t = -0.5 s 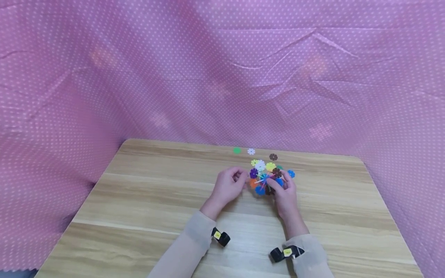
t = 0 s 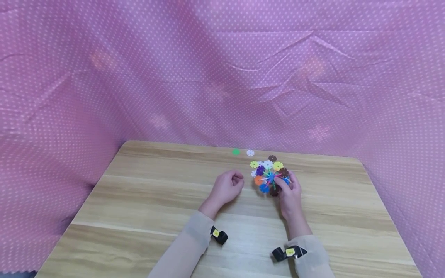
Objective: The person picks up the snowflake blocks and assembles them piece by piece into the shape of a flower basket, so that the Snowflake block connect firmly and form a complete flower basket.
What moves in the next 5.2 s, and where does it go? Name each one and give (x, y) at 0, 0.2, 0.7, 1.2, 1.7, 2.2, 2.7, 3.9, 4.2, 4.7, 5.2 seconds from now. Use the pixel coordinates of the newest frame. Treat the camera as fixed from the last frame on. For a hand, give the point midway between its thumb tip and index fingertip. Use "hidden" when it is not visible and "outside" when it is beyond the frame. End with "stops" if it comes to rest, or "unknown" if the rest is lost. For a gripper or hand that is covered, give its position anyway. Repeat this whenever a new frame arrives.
multicolored snowflake block basket: (271, 178) (270, 178) (268, 178) (265, 179) (263, 180) (263, 180) (263, 179) (260, 177) (260, 178) (255, 178) (259, 180)
white snowflake block: (268, 164) (267, 164) (264, 165) (261, 166) (259, 167) (260, 167) (260, 166) (258, 166) (258, 166) (258, 166) (264, 169)
purple snowflake block: (260, 171) (259, 171) (257, 171) (254, 173) (252, 174) (252, 173) (252, 172) (250, 170) (249, 171) (247, 167) (254, 168)
light green snowflake block: (236, 152) (236, 152) (237, 152) (229, 171) (231, 175) (245, 179) (247, 180) (247, 179) (247, 179) (243, 174) (248, 172)
left hand: (240, 179) (234, 168) (234, 153) (229, 171) (230, 175) (240, 177) (242, 179) (243, 179) (243, 180) (238, 173) (242, 170)
right hand: (274, 173) (273, 173) (271, 172) (267, 174) (263, 176) (264, 175) (263, 175) (262, 176) stops

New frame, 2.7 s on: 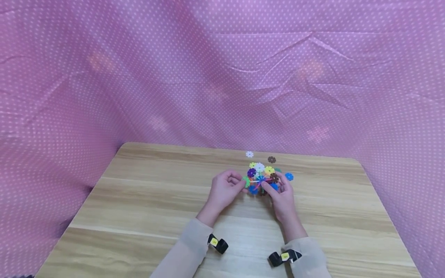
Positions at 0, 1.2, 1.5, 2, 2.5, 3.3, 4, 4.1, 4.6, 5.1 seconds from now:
multicolored snowflake block basket: (262, 181) (260, 179) (259, 179) (255, 179) (258, 181) (272, 178) (267, 179) (265, 179) (262, 181) (261, 182)
white snowflake block: (259, 168) (258, 167) (257, 167) (257, 167) (263, 170) (284, 172) (279, 174) (277, 175) (273, 176) (272, 178)
purple snowflake block: (252, 173) (249, 172) (248, 172) (246, 169) (253, 170) (277, 165) (271, 167) (269, 168) (265, 169) (264, 170)
light green snowflake block: (246, 182) (247, 181) (247, 181) (242, 175) (247, 174) (267, 164) (262, 166) (260, 167) (255, 170) (254, 172)
white snowflake block: hidden hidden hidden hidden hidden (253, 174) (241, 171) (241, 169) (247, 176) (247, 179)
left hand: (241, 181) (242, 181) (242, 182) (237, 175) (241, 172) (250, 174) (237, 173) (237, 173) (243, 176) (243, 179)
right hand: (263, 177) (261, 177) (260, 178) (260, 178) (259, 179) (276, 175) (268, 175) (266, 176) (263, 178) (262, 179)

